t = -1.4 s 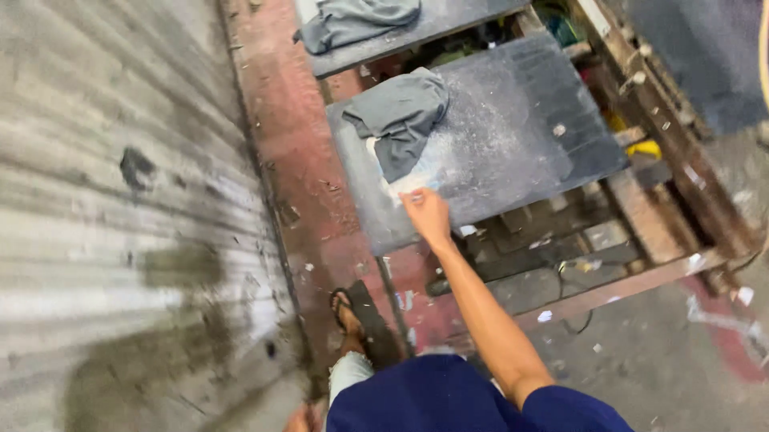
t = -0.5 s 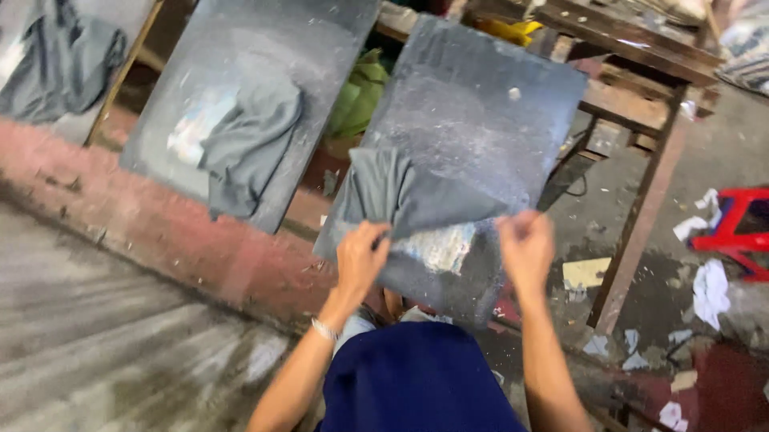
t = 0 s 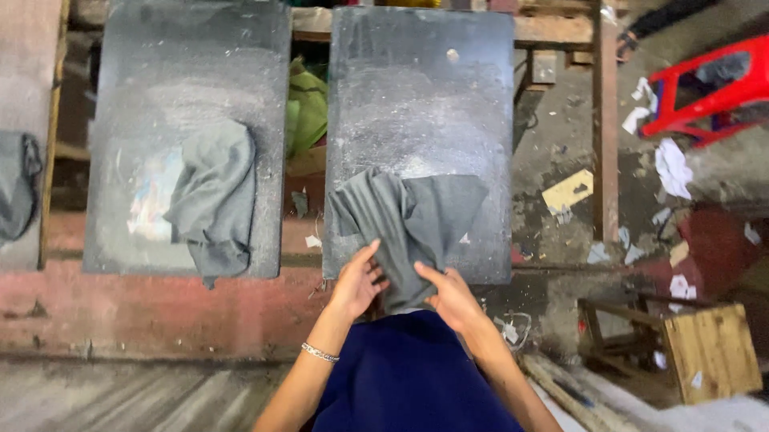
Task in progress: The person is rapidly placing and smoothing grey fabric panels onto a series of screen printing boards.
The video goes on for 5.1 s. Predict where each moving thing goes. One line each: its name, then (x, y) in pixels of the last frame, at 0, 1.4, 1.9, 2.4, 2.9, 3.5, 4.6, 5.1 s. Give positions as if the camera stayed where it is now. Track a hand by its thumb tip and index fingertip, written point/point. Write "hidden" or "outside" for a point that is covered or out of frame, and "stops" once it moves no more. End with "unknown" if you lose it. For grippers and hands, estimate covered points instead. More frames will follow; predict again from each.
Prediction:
grey fabric panel with white label: (402, 228) (374, 229) (367, 268) (411, 186) (441, 84) (442, 180) (426, 137) (424, 198)
left hand: (381, 240)/(373, 247) (383, 285)/(387, 295) (368, 346)/(365, 328) (329, 142)/(315, 133) (327, 90)/(293, 76) (320, 224)/(307, 190) (328, 204)/(314, 188) (324, 272)/(309, 255)
right hand: (410, 261)/(419, 268) (409, 262)/(403, 259) (430, 220)/(418, 213) (551, 97)/(560, 104) (568, 84)/(583, 85) (579, 202)/(578, 210) (515, 201)/(514, 202) (519, 266)/(517, 267)

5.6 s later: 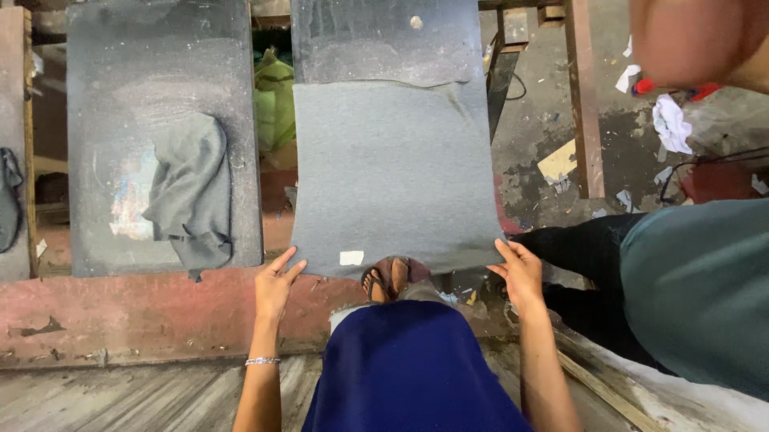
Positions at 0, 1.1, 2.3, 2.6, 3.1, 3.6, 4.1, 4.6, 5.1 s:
left hand: (307, 263)/(294, 247) (315, 266)/(304, 252) (312, 265)/(303, 251) (313, 264)/(304, 251) (311, 260)/(304, 249) (312, 262)/(300, 244) (313, 258)/(304, 237) (291, 128)/(308, 138) (294, 87)/(289, 89)
right hand: (499, 241)/(500, 245) (497, 241)/(499, 245) (496, 240)/(494, 244) (497, 240)/(499, 250) (497, 236)/(493, 242) (496, 239)/(496, 243) (496, 238)/(498, 241) (482, 117)/(487, 129) (494, 82)/(500, 87)

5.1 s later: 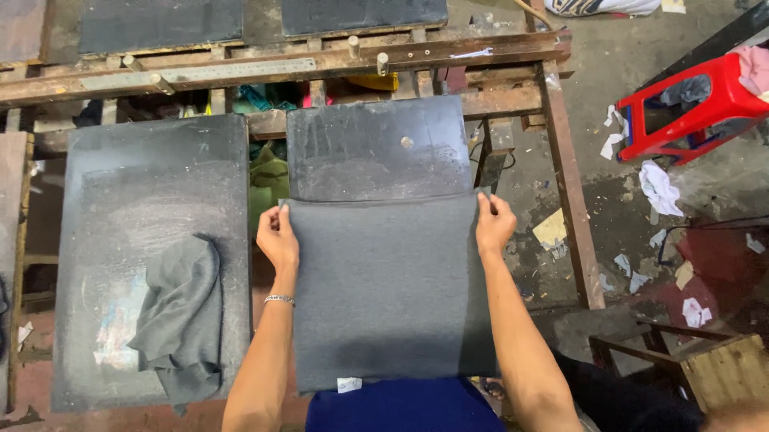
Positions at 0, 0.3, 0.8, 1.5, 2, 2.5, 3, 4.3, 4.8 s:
grey fabric panel: (180, 314) (180, 314) (180, 314) (180, 314) (187, 311) (128, 335) (77, 392) (141, 269) (138, 309)
left hand: (287, 208)/(282, 208) (281, 203)/(277, 207) (315, 210)/(294, 194) (325, 349)/(321, 325) (143, 343)/(144, 343) (35, 408)/(46, 398) outside outside outside
right hand: (483, 196)/(489, 198) (491, 188)/(487, 193) (460, 189)/(480, 172) (359, 352)/(365, 317) (205, 380)/(216, 391) (130, 351)/(123, 357) (135, 346)/(127, 352) (241, 339)/(253, 337) (231, 388)/(241, 388)

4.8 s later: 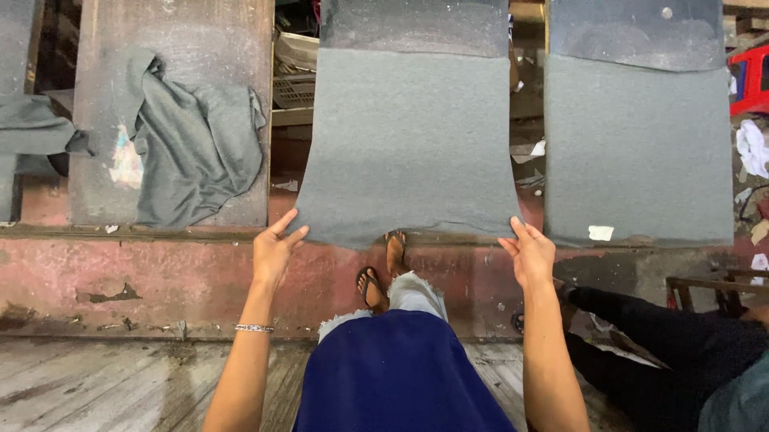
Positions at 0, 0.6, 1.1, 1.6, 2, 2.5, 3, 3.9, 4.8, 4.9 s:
grey fabric panel: (411, 144) (412, 156) (411, 172) (414, 169) (413, 159) (433, 158) (456, 156) stops
grey fabric panel: (195, 144) (195, 144) (195, 144) (195, 144) (195, 144) (195, 144) (206, 142) (86, 193) outside outside
left hand: (310, 228)/(295, 208) (318, 132)/(305, 135) (309, 50)/(306, 55) (342, 54)/(326, 28) (385, 170)/(372, 142) (326, 199)/(328, 196) (145, 169)/(140, 177) outside outside outside
right hand: (515, 220)/(514, 225) (508, 150)/(508, 161) (519, 64)/(520, 71) (496, 57)/(519, 38) (409, 214)/(421, 183) (395, 232)/(406, 202) (236, 141)/(255, 134) (173, 204)/(191, 195) outside (239, 47)/(256, 45)

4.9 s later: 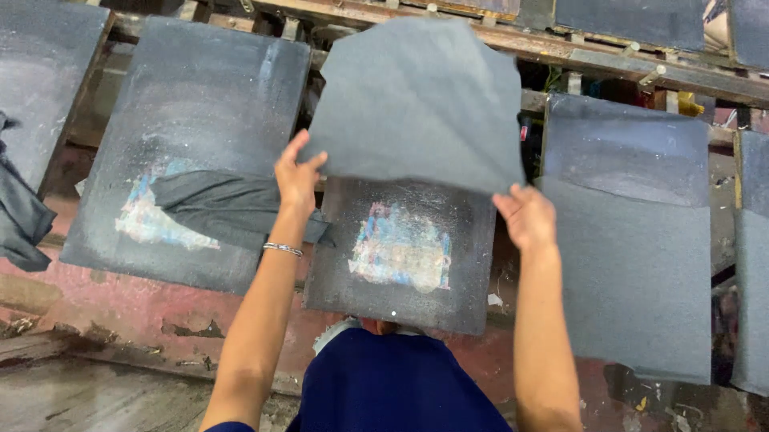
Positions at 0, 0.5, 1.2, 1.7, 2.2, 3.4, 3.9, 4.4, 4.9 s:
grey fabric panel: (421, 106) (404, 196) (403, 233) (407, 240) (406, 241) (419, 239) stops
grey fabric panel: (228, 208) (228, 208) (228, 208) (228, 208) (228, 208) (258, 209) (116, 258) (192, 234) (215, 223)
left hand: (328, 154)/(308, 131) (303, 265)/(292, 244) (299, 317)/(291, 295) (297, 194)/(293, 213) (324, 141)/(322, 141) (188, 188)/(178, 170) outside (96, 157)/(105, 140) (62, 262)/(77, 260)
right hand: (517, 186)/(521, 181) (489, 292)/(489, 296) (489, 346)/(488, 348) (496, 233)/(497, 240) (518, 166)/(519, 170) (306, 292)/(332, 277) outside (194, 206)/(205, 221) (152, 269)/(169, 280)

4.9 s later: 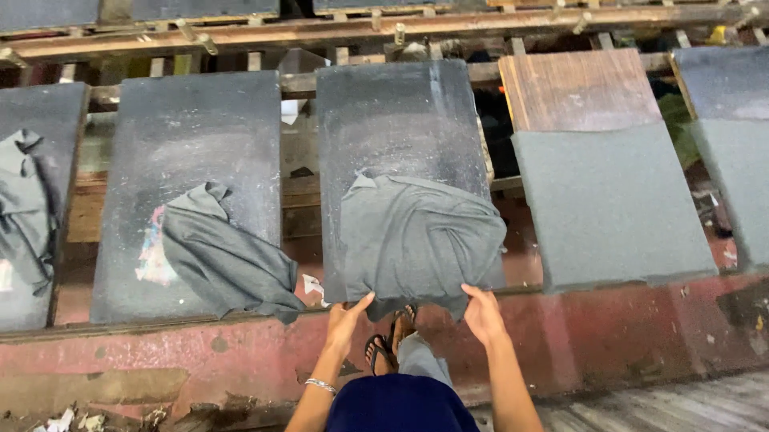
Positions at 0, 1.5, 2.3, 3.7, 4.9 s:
grey fabric panel: (418, 240) (411, 123) (411, 210) (410, 222) (382, 215)
grey fabric panel: (226, 254) (226, 254) (226, 254) (226, 254) (171, 333)
left hand: (379, 292)/(357, 296) (332, 170)/(323, 164) (328, 298)/(311, 279) (288, 172)/(277, 163) (66, 352)/(90, 342)
right hand: (453, 277)/(471, 283) (500, 166)/(503, 169) (522, 268)/(522, 275) (481, 132)/(484, 134) (205, 344)/(245, 355)

